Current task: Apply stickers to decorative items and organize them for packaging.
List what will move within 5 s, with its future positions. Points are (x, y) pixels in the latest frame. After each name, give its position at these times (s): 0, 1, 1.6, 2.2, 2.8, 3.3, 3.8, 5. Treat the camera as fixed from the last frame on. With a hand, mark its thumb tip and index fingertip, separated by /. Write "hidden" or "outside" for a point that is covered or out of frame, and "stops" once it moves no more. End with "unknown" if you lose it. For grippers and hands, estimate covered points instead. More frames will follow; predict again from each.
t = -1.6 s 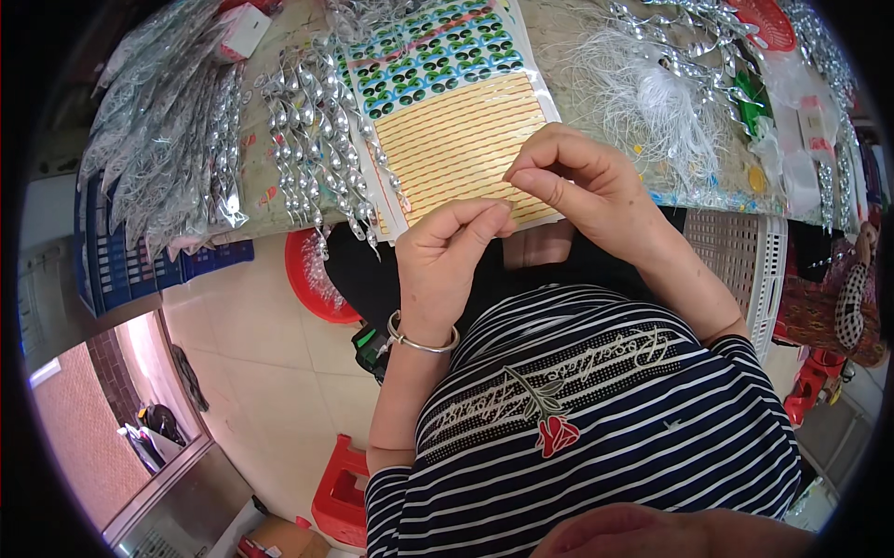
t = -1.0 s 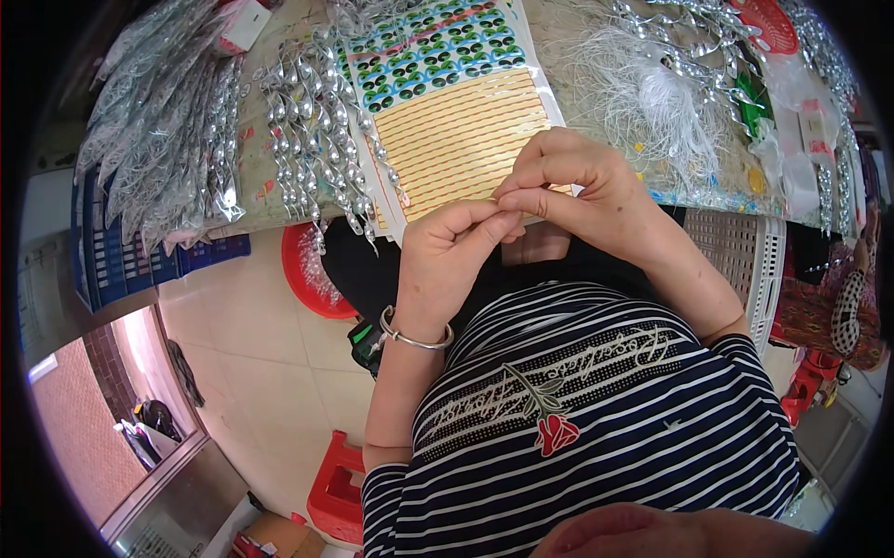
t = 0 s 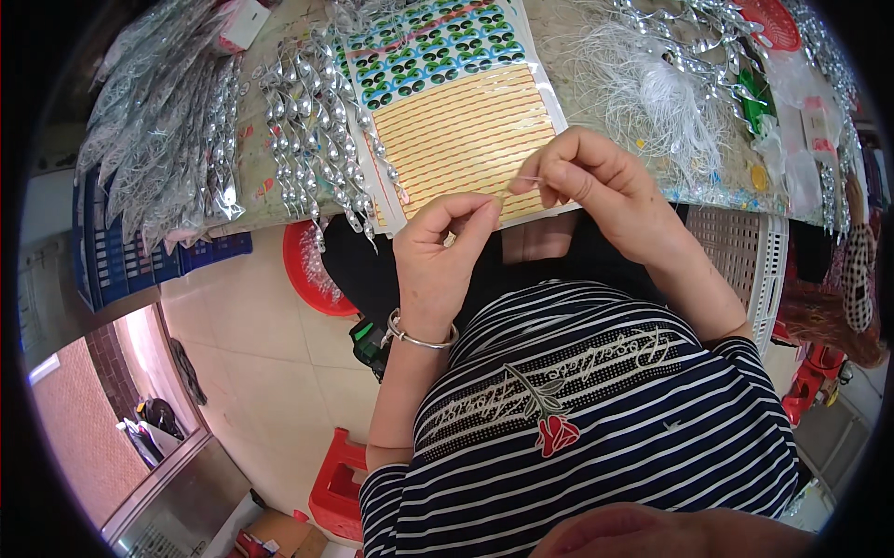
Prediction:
thin white string: (517, 183) (509, 195) (503, 196) (501, 196) (503, 196) (500, 200) (508, 201) hidden
left hand: (492, 211)/(488, 199) (494, 210)/(494, 211) (502, 209)/(505, 206) (501, 214)/(496, 207) (494, 210)/(497, 203) (496, 216)/(499, 206) (502, 217)/(504, 209) (527, 254)/(530, 215)
right hand: (550, 172)/(544, 189) (525, 196)/(526, 192) (516, 185)/(505, 182) (524, 205)/(519, 191) (516, 205)/(520, 194) (515, 205)/(517, 197) (522, 202)/(524, 200) (577, 99)/(580, 116)

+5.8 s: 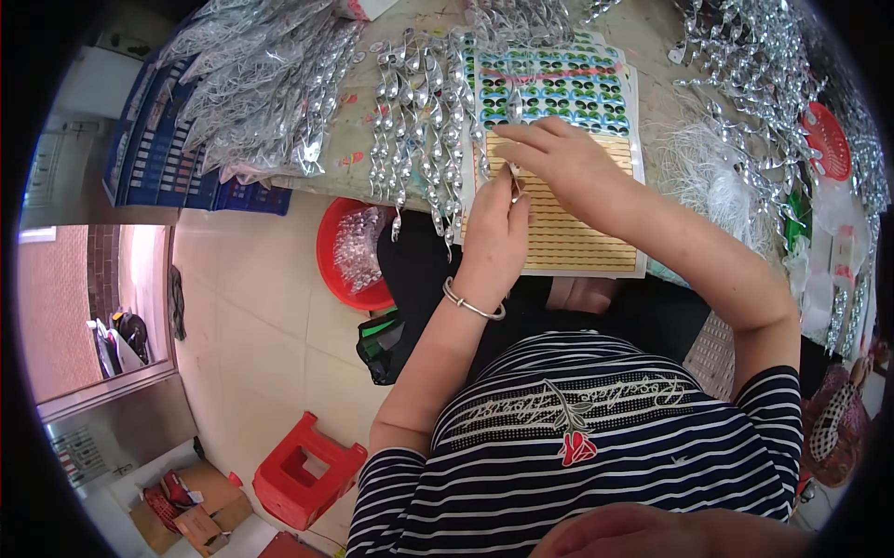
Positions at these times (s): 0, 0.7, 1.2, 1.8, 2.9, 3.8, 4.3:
single silver spiral ornament: (515, 170) (524, 178) (484, 180) (470, 181) (454, 191) hidden hidden
left hand: (520, 198)/(512, 163) (467, 187)/(450, 163) (455, 188)/(450, 172) (429, 201)/(412, 175) (396, 200)/(389, 178) (368, 225)/(369, 209) (381, 247)/(374, 226)
right hand: (543, 169)/(506, 149) (530, 167)/(505, 148) (489, 163)/(458, 151) (475, 161)/(456, 158) (455, 165)/(437, 162) (434, 168)/(370, 159) (453, 156)/(397, 145)

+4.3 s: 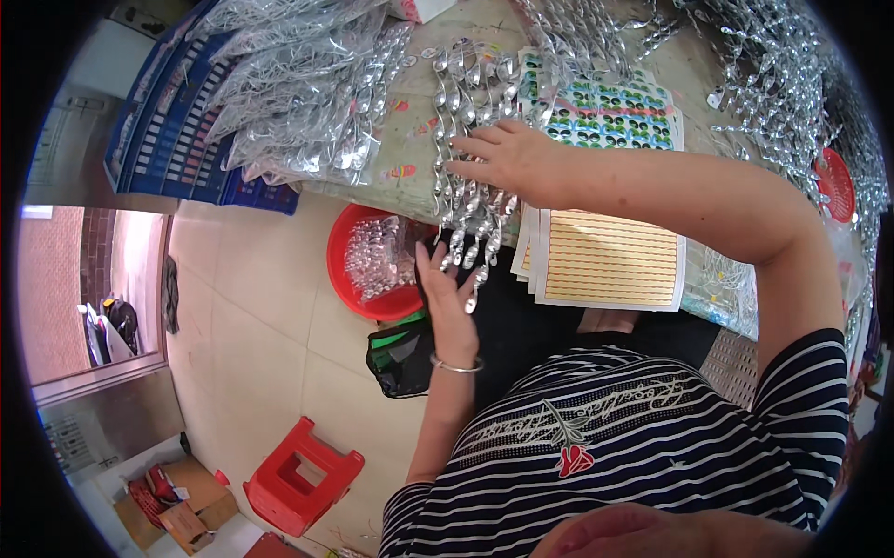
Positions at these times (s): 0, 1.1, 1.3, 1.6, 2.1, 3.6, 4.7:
bunch of silver spiral ornaments: (476, 151) (482, 151) (476, 146) (475, 144) (445, 143) (652, 244) (763, 257)
left hand: (434, 272)/(419, 246) (518, 270)/(470, 244) (511, 275)/(473, 249) (493, 295)/(469, 270) (505, 330)/(501, 308) (654, 318)/(651, 297) (584, 131)/(583, 87)
right hand: (508, 183)/(455, 166) (516, 167)/(451, 156) (498, 183)/(429, 171) (472, 182)/(448, 177) (427, 178)/(413, 170) (643, 256)/(634, 214) (742, 262)/(738, 236)

